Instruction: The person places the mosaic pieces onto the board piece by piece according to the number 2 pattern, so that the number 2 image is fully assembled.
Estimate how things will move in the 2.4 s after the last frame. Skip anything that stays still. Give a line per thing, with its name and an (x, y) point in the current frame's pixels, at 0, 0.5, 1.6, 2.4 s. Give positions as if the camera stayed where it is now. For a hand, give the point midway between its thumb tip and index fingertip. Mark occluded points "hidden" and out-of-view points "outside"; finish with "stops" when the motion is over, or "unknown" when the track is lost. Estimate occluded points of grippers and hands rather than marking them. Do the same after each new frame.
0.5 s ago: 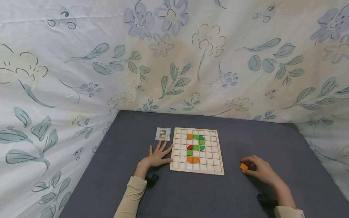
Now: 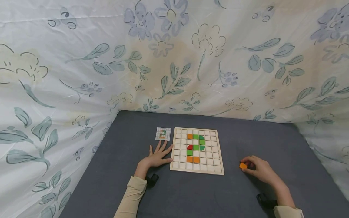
orange square mosaic piece: (243, 166) (238, 163) (223, 159) (212, 160)
right hand: (243, 168) (238, 164) (223, 160) (212, 162)

